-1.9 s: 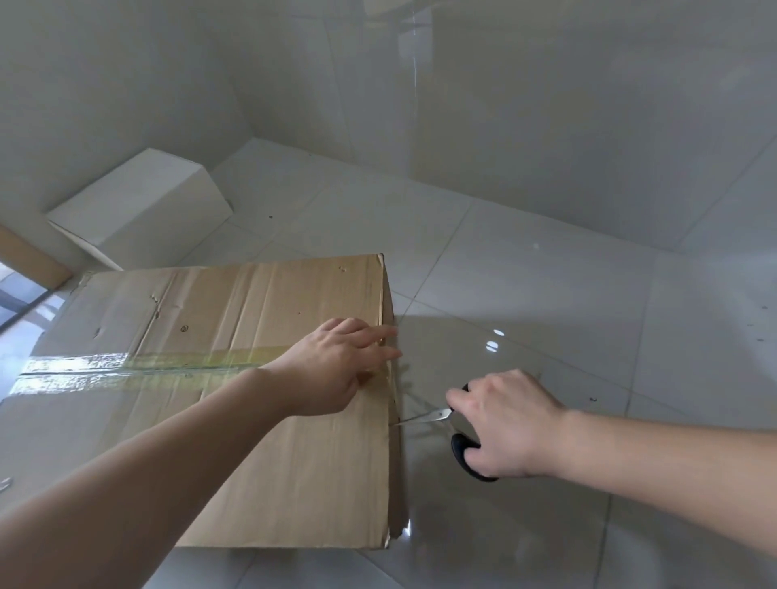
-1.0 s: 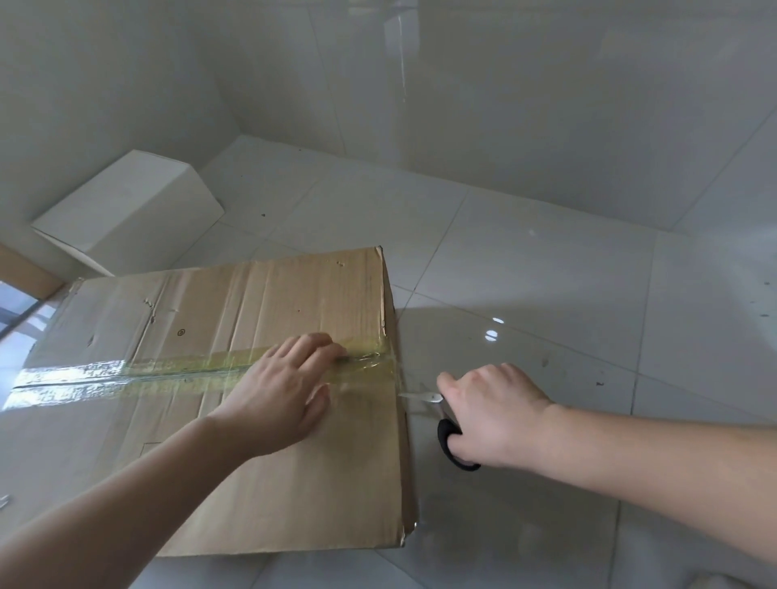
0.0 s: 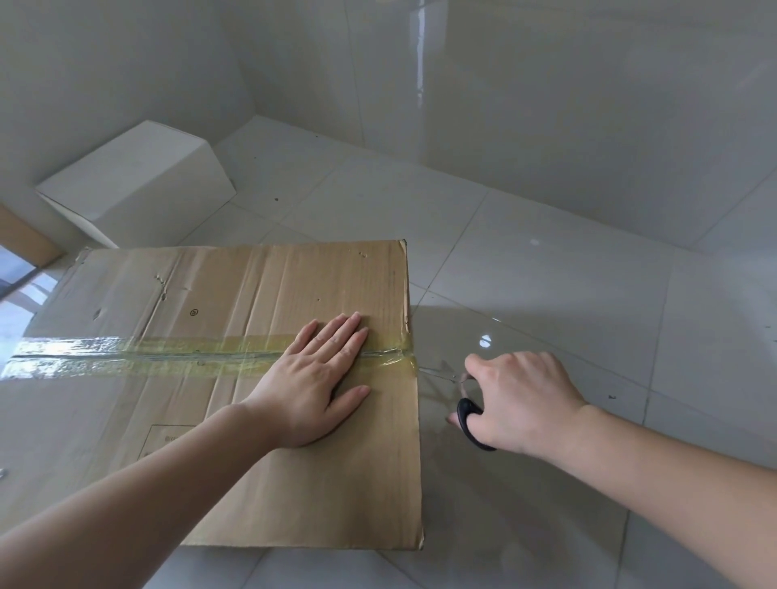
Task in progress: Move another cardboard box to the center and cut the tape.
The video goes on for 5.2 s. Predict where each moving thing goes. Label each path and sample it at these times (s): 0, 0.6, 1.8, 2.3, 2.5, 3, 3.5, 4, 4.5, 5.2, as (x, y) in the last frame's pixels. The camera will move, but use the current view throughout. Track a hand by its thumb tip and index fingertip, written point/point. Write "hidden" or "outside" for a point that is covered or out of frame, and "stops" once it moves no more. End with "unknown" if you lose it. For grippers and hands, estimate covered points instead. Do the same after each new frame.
black-handled scissors: (464, 389) (467, 386) (457, 364) (464, 345) (454, 328) (472, 333) (483, 348) (454, 340) (438, 335) (407, 326)
left hand: (366, 383)/(365, 321) (370, 384)/(371, 320) (372, 382)/(374, 320) (373, 378)/(375, 317) (378, 377)/(379, 316) (373, 361)/(380, 327) (415, 451)/(406, 443) (429, 445)/(412, 439) (431, 445)/(414, 436) (412, 301)/(400, 291)
right hand: (450, 405)/(474, 377) (458, 395)/(488, 383) (449, 372)/(480, 358) (460, 351)/(482, 338) (455, 335)/(477, 325) (465, 349)/(475, 336) (484, 374)/(487, 375) (449, 370)/(456, 369) (433, 357)/(443, 366) (393, 320)/(415, 331)

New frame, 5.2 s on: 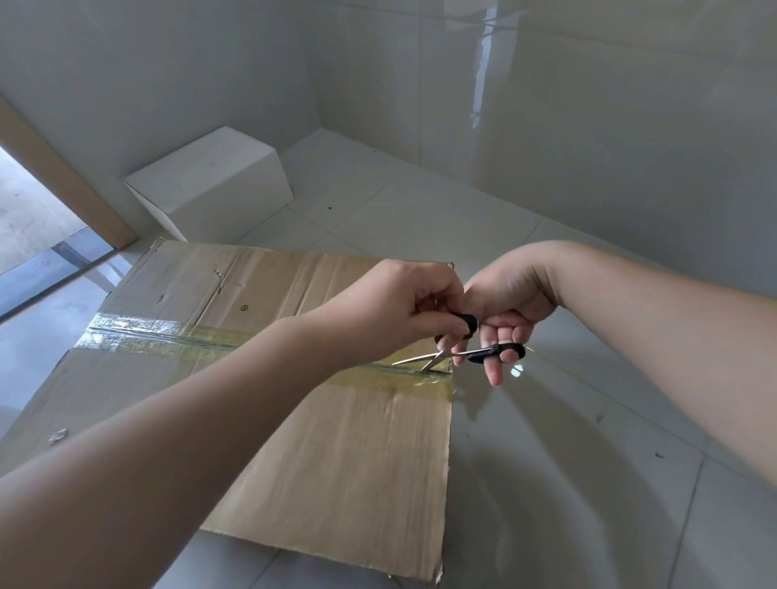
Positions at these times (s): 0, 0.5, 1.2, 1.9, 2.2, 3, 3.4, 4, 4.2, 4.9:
black-handled scissors: (452, 352) (400, 350) (354, 352) (330, 348) (328, 349) (262, 347) (264, 350) (265, 346) (284, 348) (325, 349)
large brown taped cardboard box: (261, 368) (261, 368) (261, 368) (261, 368) (261, 368) (261, 368) (272, 368) (295, 370) (365, 371) (398, 363)
left hand: (461, 329)/(451, 317) (357, 319)/(379, 317) (323, 337)/(319, 345) (305, 333)/(305, 340) (304, 334)/(303, 339) (236, 333)/(236, 337) (239, 336)/(235, 339) (238, 331)/(239, 334) (256, 335)/(257, 340) (301, 333)/(291, 346)
right hand: (437, 343)/(457, 356) (448, 390)/(433, 365) (411, 406)/(403, 328) (340, 391)/(380, 321) (340, 391)/(379, 324) (332, 386)/(354, 365) (328, 367)/(364, 372) (355, 366)/(405, 378) (432, 363)/(479, 367) (403, 360)/(413, 308)

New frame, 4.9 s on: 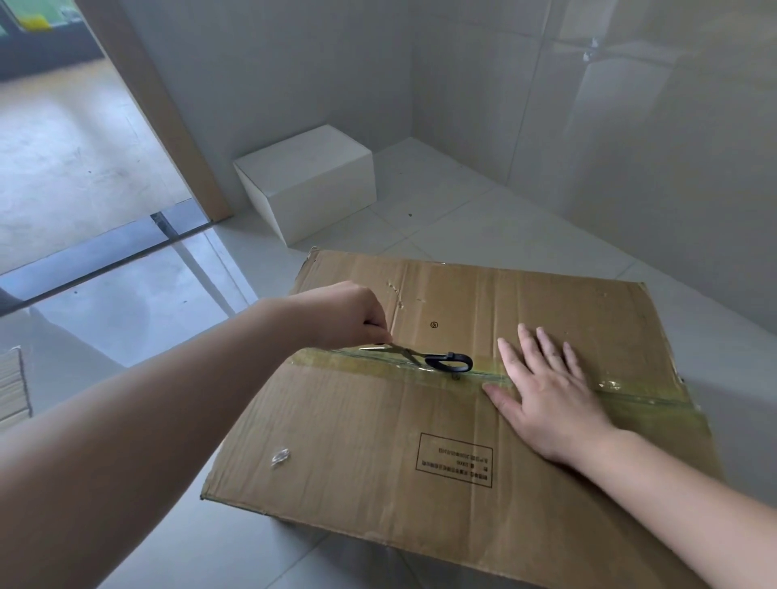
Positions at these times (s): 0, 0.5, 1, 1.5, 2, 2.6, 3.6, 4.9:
black-handled scissors: (410, 353) (385, 349) (349, 342) (350, 339) (324, 336) (302, 332) (239, 323) (417, 300)
left hand: (391, 333)/(378, 344) (362, 328)/(356, 335) (324, 323)/(321, 331) (325, 321)/(320, 329) (301, 321)/(296, 325) (277, 313)/(266, 319) (212, 304)/(192, 314) (395, 270)/(397, 272)
right hand: (489, 382)/(501, 330) (493, 387)/(502, 333) (495, 388)/(502, 333) (463, 382)/(479, 332) (431, 384)/(443, 331) (422, 379)/(438, 329) (363, 367)/(385, 314) (421, 327)/(425, 300)

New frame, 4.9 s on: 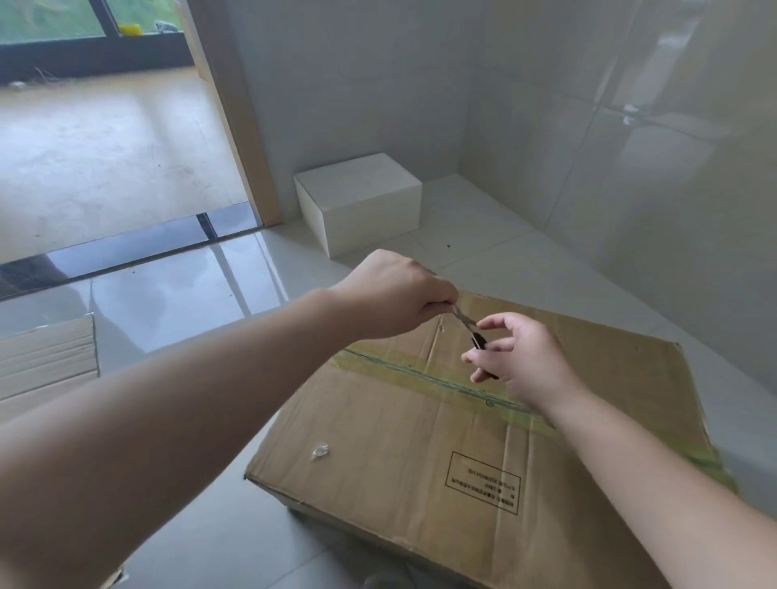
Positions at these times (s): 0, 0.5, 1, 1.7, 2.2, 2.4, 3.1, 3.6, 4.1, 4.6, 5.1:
black-handled scissors: (469, 325) (507, 303) (506, 360) (419, 498) (471, 439) (529, 364) (609, 443) (675, 571) (685, 569) (646, 530) (598, 518)
large brown taped cardboard box: (504, 410) (504, 410) (504, 410) (503, 418) (480, 364) (448, 325) (492, 353) stops
left hand: (456, 296)/(454, 298) (462, 360)/(483, 332) (393, 309)/(388, 301) (426, 297)/(408, 276) (381, 290)/(351, 274) (351, 304)/(310, 290) (435, 386)/(405, 319) (541, 484)/(521, 455) (540, 473)/(518, 466) (544, 446)/(508, 432) (461, 396)/(429, 383)
right hand: (468, 351)/(474, 327) (498, 315)/(526, 308) (498, 384)/(490, 354) (428, 557)/(420, 473) (491, 489)/(471, 424) (540, 389)/(538, 354) (604, 477)/(599, 433) outside/(667, 550) outside/(675, 549) (649, 559)/(636, 511) (599, 552)/(619, 522)

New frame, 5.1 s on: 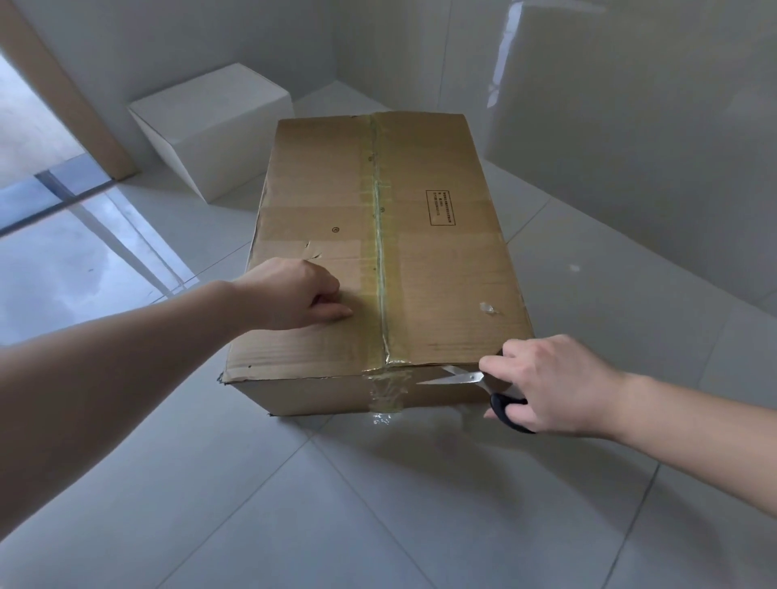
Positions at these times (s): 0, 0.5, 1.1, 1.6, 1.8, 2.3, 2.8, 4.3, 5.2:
black-handled scissors: (482, 380) (448, 380) (448, 378) (427, 382) (429, 382) (428, 387) (420, 386) (326, 393) (517, 289)
left hand: (348, 307)/(315, 303) (342, 310)/(312, 305) (341, 307)/(309, 304) (335, 312)/(304, 311) (332, 311)/(302, 312) (348, 374)/(332, 359) (347, 364)/(325, 361) (345, 325)/(311, 327) (466, 273)/(447, 281)
right hand: (484, 407)/(500, 378) (449, 397)/(460, 374) (451, 406)/(475, 380) (463, 412)/(470, 388) (463, 405)/(465, 386) (451, 419)/(465, 393) (460, 416)/(461, 396) (357, 386)/(351, 396) (511, 289)/(512, 294)

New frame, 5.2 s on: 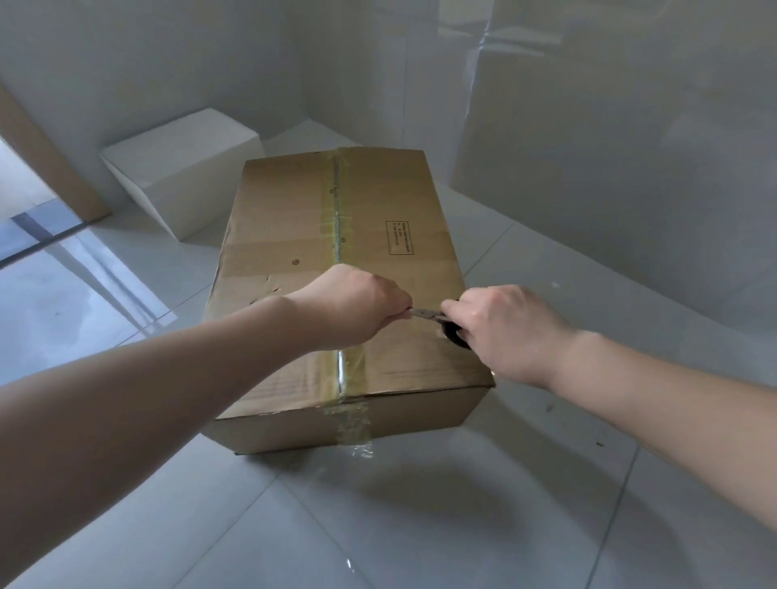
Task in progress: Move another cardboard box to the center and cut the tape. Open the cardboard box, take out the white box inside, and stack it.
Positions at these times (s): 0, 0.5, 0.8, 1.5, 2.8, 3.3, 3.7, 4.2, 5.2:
black-handled scissors: (443, 319) (613, 293) (676, 304) (664, 326) (623, 322) stops
left hand: (412, 303)/(398, 311) (549, 285)/(556, 246) (576, 299)/(581, 282) (581, 317)/(584, 309) (300, 297)/(314, 285) (295, 299)/(311, 288) (349, 309)/(366, 304) (356, 314)/(370, 305) (145, 256)/(144, 243)
right hand: (455, 316)/(457, 321) (605, 305)/(599, 307) (669, 319)/(674, 321) (651, 340)/(654, 336) (328, 308)/(343, 288) (322, 293)/(314, 282) (446, 217)/(432, 228) (479, 294)/(505, 252) (467, 281)/(464, 248)

